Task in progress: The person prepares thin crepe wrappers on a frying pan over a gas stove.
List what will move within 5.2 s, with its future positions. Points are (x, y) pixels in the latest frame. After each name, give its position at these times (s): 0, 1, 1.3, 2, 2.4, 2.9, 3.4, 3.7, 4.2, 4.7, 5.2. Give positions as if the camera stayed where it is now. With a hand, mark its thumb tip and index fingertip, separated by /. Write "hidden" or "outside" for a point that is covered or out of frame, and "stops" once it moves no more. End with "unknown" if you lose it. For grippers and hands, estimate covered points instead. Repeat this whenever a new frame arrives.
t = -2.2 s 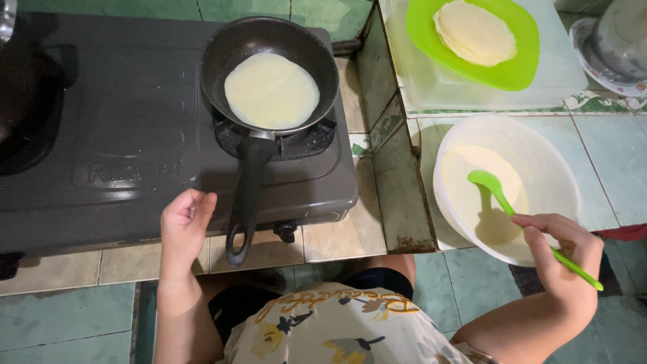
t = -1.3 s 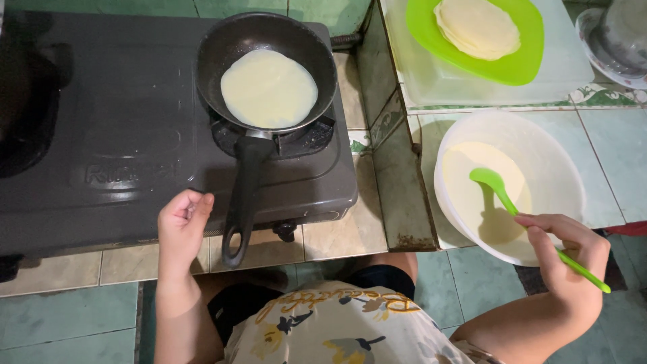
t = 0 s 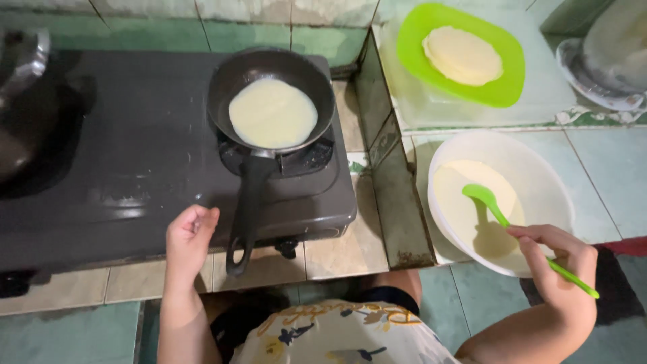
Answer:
left hand: (216, 212)/(213, 225) (218, 197)/(215, 212) (217, 201)/(216, 214) stops

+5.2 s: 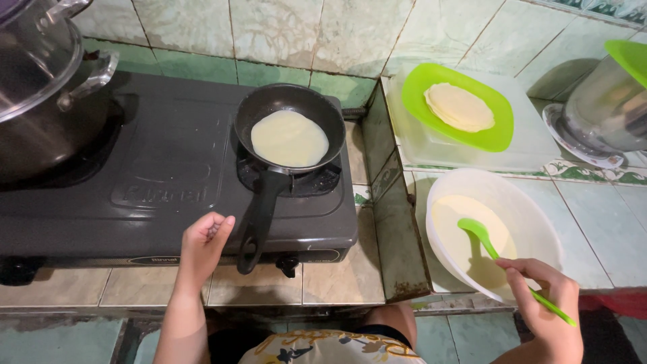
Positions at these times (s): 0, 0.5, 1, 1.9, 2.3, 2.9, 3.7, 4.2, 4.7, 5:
green plastic ladle: (505, 265) (506, 264) (506, 265) (516, 273) stops
right hand: (513, 272)/(503, 260) (514, 271)/(505, 260) (516, 272)/(507, 261) (520, 282)/(512, 272) stops

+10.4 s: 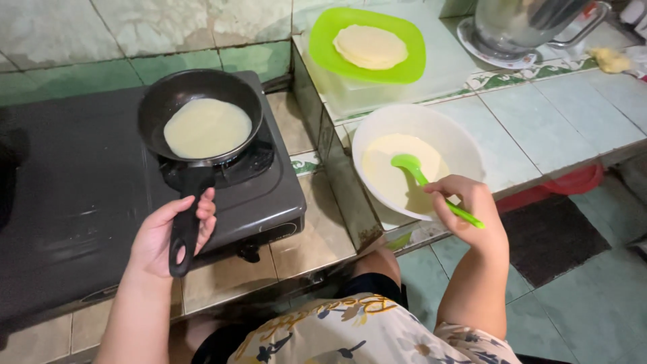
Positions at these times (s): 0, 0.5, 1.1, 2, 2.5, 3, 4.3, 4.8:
small black frying pan: (200, 118) (201, 120) (197, 97) (193, 94) (196, 98) (199, 100) (296, 20) (359, 32)
thin round crepe: (207, 128) (207, 130) (198, 104) (195, 102) (197, 108) (200, 110) hidden (371, 59)
left hand: (188, 200)/(211, 193) (188, 190)/(194, 197) (206, 210)/(208, 213) (203, 206)/(205, 208) (202, 202)/(203, 208) (205, 201)/(203, 208) (311, 66)/(306, 76) (323, 84)/(321, 79)
right hand: (437, 195)/(429, 188) (437, 197)/(428, 189) (437, 195)/(429, 188) (437, 195)/(429, 188) (436, 194)/(428, 187) (436, 194)/(428, 187) (427, 205)/(423, 198) (429, 202)/(423, 194)

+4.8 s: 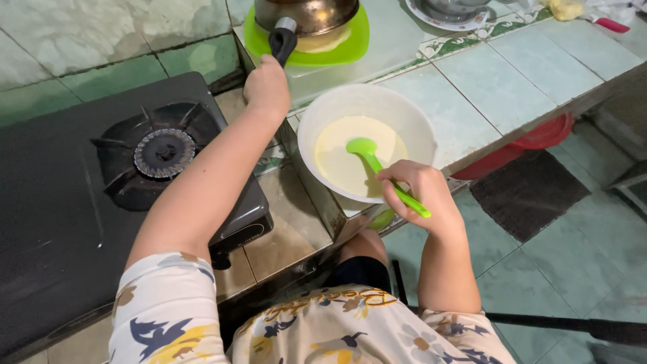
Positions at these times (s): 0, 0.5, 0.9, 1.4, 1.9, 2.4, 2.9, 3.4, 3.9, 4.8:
small black frying pan: (305, 12) (275, 17) (230, 26) (175, 101) (176, 132) (198, 150) (214, 162) (218, 167) (218, 169) (224, 171)
green plastic ladle: (384, 176) (384, 175) (408, 140) (414, 118) (419, 112) (428, 104) (429, 102) (428, 102) (425, 103) (427, 94)
left hand: (274, 74)/(270, 69) (269, 62)/(261, 49) (231, 90)/(221, 93) (160, 229)/(165, 232) (158, 271)/(171, 269) (171, 281)/(184, 279) (180, 287)/(195, 285) (187, 293)/(200, 291) (188, 294)/(202, 291) (193, 292)/(205, 289)
right hand: (387, 186)/(381, 178) (388, 184)/(380, 177) (407, 144)/(406, 137) (432, 96)/(423, 106) (445, 91)/(432, 101) (457, 83)/(444, 93) (461, 80)/(448, 91) (458, 81)/(450, 86) (457, 82)/(445, 90) (460, 70)/(448, 81)

